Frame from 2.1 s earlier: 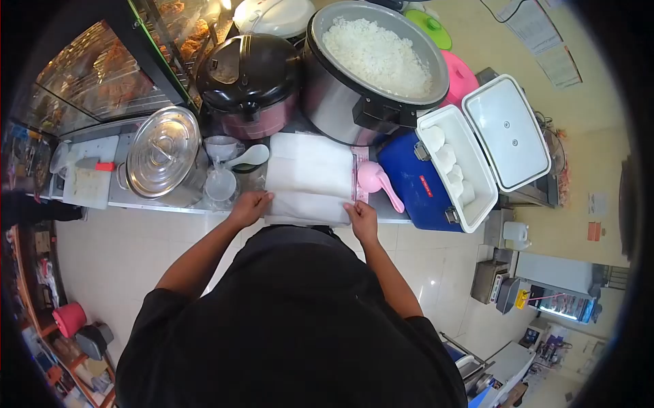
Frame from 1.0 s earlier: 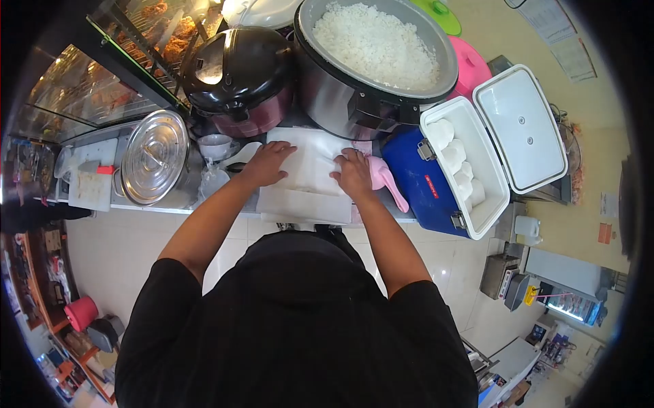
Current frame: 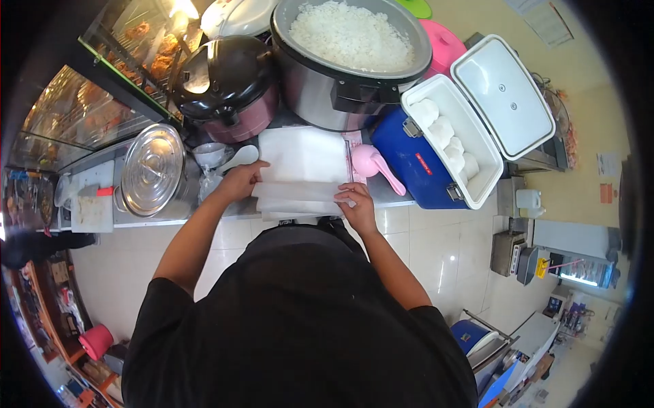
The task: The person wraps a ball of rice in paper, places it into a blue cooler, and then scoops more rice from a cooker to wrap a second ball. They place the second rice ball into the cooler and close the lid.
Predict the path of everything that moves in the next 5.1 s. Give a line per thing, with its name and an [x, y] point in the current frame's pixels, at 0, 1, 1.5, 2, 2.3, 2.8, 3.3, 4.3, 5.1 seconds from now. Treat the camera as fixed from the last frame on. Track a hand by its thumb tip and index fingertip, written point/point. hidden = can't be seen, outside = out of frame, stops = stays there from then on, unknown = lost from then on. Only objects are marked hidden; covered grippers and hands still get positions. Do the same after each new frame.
paper-wrapped rice ball: [299, 195] [311, 198] [302, 201] [300, 194] [300, 193] [299, 197] [299, 197] [369, 183] [469, 177]
left hand: [256, 185]/[266, 167] [294, 209]/[305, 185] [284, 223]/[289, 203] [281, 197]/[279, 193] [283, 189]/[286, 181] [282, 199]/[283, 192] [284, 199]/[286, 180] [324, 191]/[346, 171] [289, 204]/[294, 180]
right hand: [341, 203]/[338, 197] [351, 191]/[346, 185] [321, 214]/[318, 199] [319, 200]/[322, 194] [318, 191]/[314, 176] [319, 202]/[317, 190] [319, 207]/[315, 192] [359, 191]/[365, 162] [468, 194]/[467, 168]

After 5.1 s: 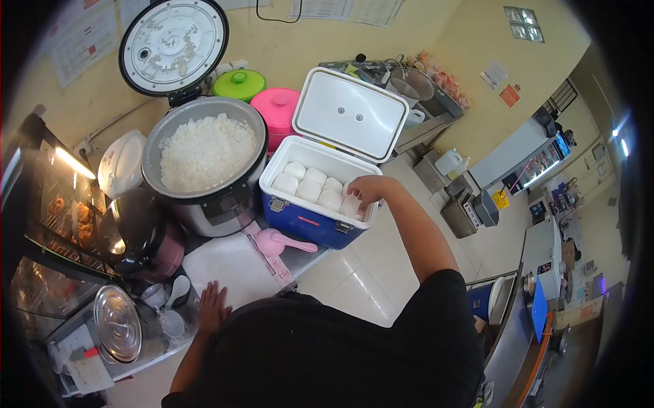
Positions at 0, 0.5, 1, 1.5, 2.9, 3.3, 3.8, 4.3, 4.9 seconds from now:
pink rice scoop: [277, 243] [277, 243] [247, 241] [190, 133] [204, 161] [205, 184] [208, 130] [209, 149] [218, 181]
paper-wrapped rice ball: hidden hidden hidden hidden [195, 173] [201, 190] [194, 132] [207, 181] [214, 187]
right hand: [362, 217]/[350, 196] [298, 235]/[294, 210] [256, 247]/[241, 221] [192, 128]/[191, 117] [211, 155]/[209, 144] [209, 176]/[206, 168] [212, 147]/[213, 142] [219, 142]/[212, 132] [221, 168]/[217, 170]

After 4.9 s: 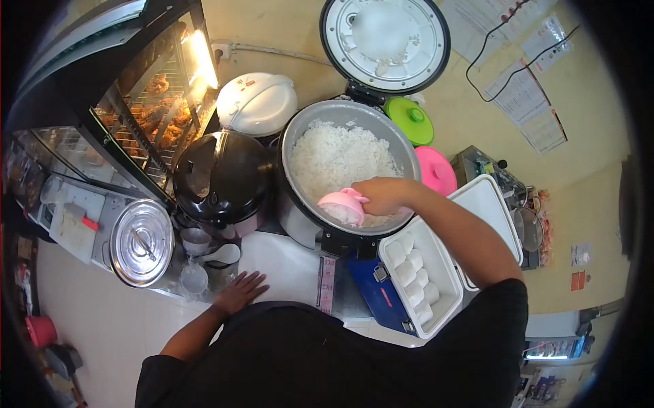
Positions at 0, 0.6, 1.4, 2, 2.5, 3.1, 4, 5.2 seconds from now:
pink rice scoop: [343, 206] [312, 253] [268, 287] [282, 274] [335, 284] [335, 275] stops
paper-wrapped rice ball: [339, 213] [302, 254] [282, 271] [274, 278] stops
left hand: [256, 302]/[267, 285] [257, 294]/[255, 273] [256, 306]/[244, 274] [257, 307]/[244, 274] [251, 308]/[251, 302] [251, 304]/[251, 294] [245, 293]/[242, 295] [247, 284]/[240, 279]
right hand: [362, 207]/[355, 202] [301, 278]/[312, 250] [284, 302]/[276, 277] [288, 290]/[297, 266] [335, 304]/[352, 289] [316, 300]/[313, 294] [313, 296]/[319, 300] [308, 298]/[315, 294]

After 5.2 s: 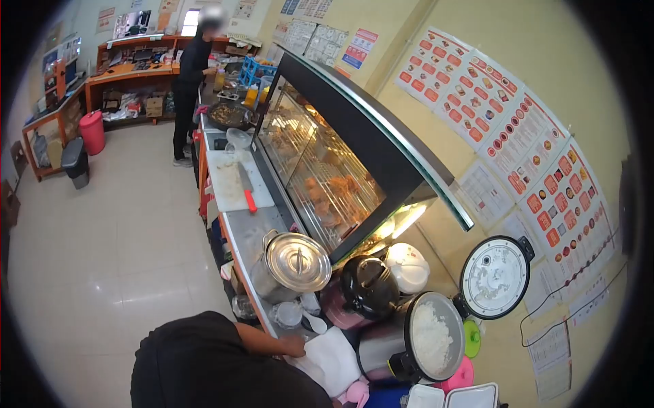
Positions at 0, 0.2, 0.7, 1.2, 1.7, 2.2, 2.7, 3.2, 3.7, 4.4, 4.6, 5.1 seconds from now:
paper-wrapped rice ball: [323, 363] [323, 369] [325, 369] [317, 365] [310, 368] [318, 378] [315, 382] [312, 374] [315, 374] [320, 371] [316, 373] [314, 375]
left hand: [304, 350]/[299, 344] [317, 348]/[313, 342] [320, 354]/[338, 350] [319, 355]/[323, 350] [305, 353]/[307, 348] [318, 377]/[333, 371] [304, 377]/[322, 375] [293, 375]/[310, 375] [303, 366]/[303, 363] [312, 367]/[316, 365] [304, 368]/[308, 364] [301, 369]/[306, 364]
right hand: [331, 391]/[335, 394] [341, 389]/[347, 389] [339, 381]/[347, 376] [339, 387]/[344, 385] [329, 397]/[332, 392] [329, 398]/[334, 392] [330, 402]/[335, 399] [311, 392]/[316, 384] [315, 391]/[317, 390] [320, 382]/[326, 379] [316, 384]/[321, 382] [313, 378]/[322, 374]

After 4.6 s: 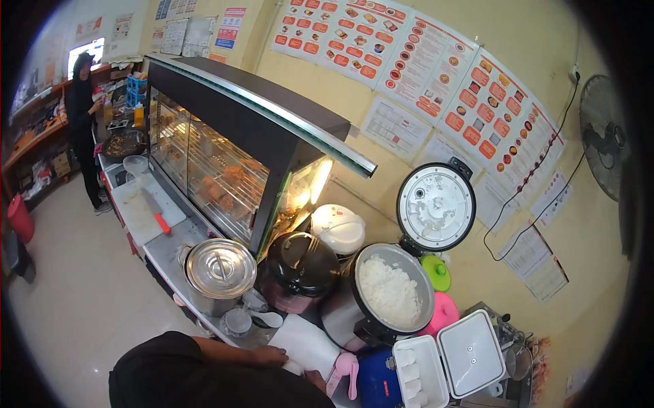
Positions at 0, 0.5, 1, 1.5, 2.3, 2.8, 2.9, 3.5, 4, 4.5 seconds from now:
pink rice scoop: [348, 367] [348, 367] [348, 367] [348, 367] [348, 367] [348, 367] [348, 367] [348, 367] [338, 354] [409, 287]
paper-wrapped rice ball: [293, 367] [294, 368] [313, 362] [307, 370] [439, 378] [415, 353] stops
left hand: [280, 367]/[282, 362] [281, 366]/[284, 360] [298, 368]/[309, 352] [290, 374]/[305, 364] [270, 365]/[280, 357] [272, 362]/[279, 356] stops
right hand: [298, 378]/[302, 374] [292, 374]/[299, 367] [306, 364]/[319, 355] [315, 366]/[311, 360] [434, 380]/[448, 370] [420, 350]/[426, 345] [420, 350]/[422, 346] [392, 364]/[395, 357] [350, 367]/[359, 345] [416, 287]/[420, 282]

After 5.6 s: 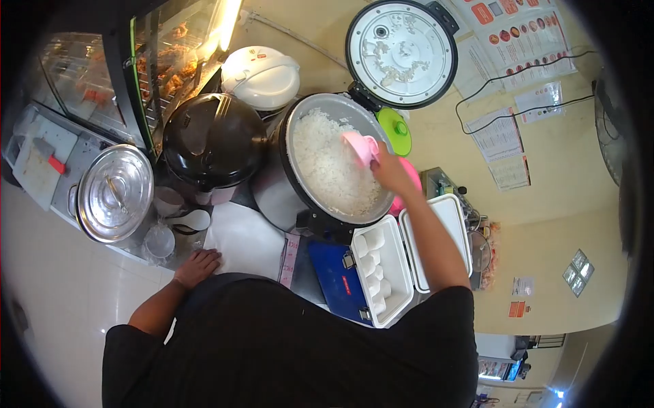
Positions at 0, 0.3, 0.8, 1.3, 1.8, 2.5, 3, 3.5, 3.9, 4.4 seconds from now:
pink rice scoop: [362, 149] [375, 142] [326, 187] [346, 181] [349, 168] [340, 192] [356, 159] [316, 182] [333, 191] [331, 162]
right hand: [370, 161]/[371, 144] [388, 150]/[391, 144] [338, 196]/[343, 184] [366, 181]/[360, 176] [364, 175]/[367, 167] [361, 197]/[359, 193] [372, 171]/[374, 167] [336, 192]/[338, 189] [355, 198]/[356, 194] [349, 171]/[353, 166]

